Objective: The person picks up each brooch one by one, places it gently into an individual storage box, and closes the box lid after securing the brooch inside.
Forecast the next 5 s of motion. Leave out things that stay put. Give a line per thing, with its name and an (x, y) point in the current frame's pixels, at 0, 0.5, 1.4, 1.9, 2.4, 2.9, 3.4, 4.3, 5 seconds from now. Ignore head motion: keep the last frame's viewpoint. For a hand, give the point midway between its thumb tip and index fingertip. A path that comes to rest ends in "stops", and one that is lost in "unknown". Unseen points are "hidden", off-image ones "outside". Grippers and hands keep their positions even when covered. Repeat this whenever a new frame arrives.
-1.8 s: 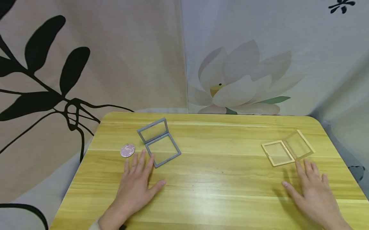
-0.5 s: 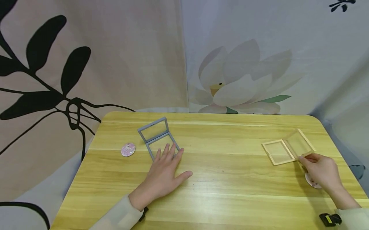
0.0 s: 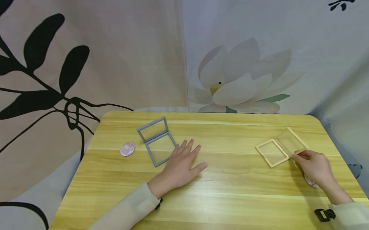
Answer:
yellow frame box: (280, 148) (270, 150) (254, 152) (249, 157) (245, 160) stops
left hand: (201, 154) (215, 149) (231, 156) (226, 162) (225, 167) stops
right hand: (289, 155) (278, 153) (262, 152) (256, 155) (252, 155) (251, 153) (275, 152) (304, 173) (305, 175)

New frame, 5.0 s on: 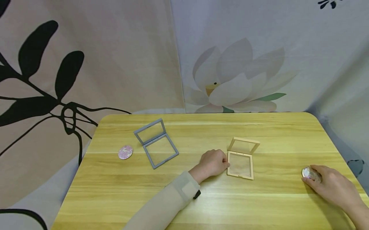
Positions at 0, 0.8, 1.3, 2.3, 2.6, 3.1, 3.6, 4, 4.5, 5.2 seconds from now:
white round brooch: (311, 175) (311, 168) (297, 165) (250, 163) (244, 164) (241, 164) stops
right hand: (303, 173) (304, 168) (290, 164) (245, 161) (238, 162) (235, 162) (235, 161) (250, 148) (255, 141) (255, 147)

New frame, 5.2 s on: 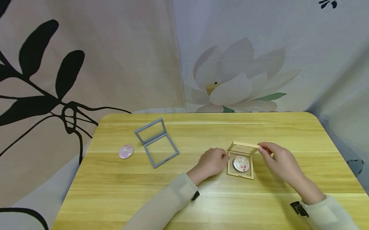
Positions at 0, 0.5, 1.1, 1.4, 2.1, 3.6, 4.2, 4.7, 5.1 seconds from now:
left hand: (224, 160) (226, 158) (226, 168) (226, 172) (227, 175) (227, 179) (226, 175) (202, 163) (179, 156)
right hand: (255, 147) (255, 157) (252, 169) (250, 172) (250, 175) (251, 178) (251, 174) (243, 162) (227, 151)

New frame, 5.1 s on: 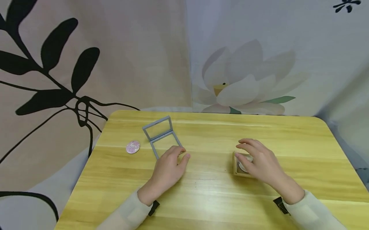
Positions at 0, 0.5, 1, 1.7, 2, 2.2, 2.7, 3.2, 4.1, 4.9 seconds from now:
gray frame box: (163, 140) (163, 140) (163, 140) (165, 142) (170, 145) (173, 149) (178, 156) stops
left hand: (185, 153) (162, 148) (154, 153) (154, 158) (158, 161) (160, 163) (163, 168) (149, 148) (133, 146) (133, 146)
right hand: (233, 151) (201, 140) (181, 142) (180, 151) (184, 157) (187, 161) (192, 170) stops

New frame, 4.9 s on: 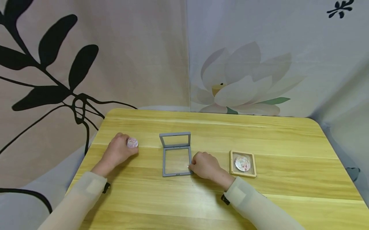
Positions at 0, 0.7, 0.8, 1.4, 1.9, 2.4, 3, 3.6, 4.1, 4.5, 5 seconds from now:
pink round brooch: (132, 143) (143, 144) (145, 145) (164, 155) (174, 159) stops
left hand: (130, 145) (141, 144) (144, 146) (163, 155) (173, 160) (174, 161) (167, 156) (155, 134) (158, 138) (157, 145) (158, 152)
right hand: (189, 169) (189, 169) (189, 169) (189, 169) (189, 169) (188, 169) (188, 169) (189, 169) (189, 169) (188, 154) (188, 153)

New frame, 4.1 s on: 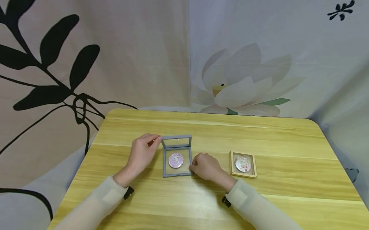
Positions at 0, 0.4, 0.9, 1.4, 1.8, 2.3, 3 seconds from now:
left hand: (158, 138) (158, 146) (159, 153) (162, 164) (164, 168) (164, 171) (164, 175)
right hand: (189, 169) (188, 155) (189, 154) (192, 164) (194, 169) (194, 171) (193, 172)

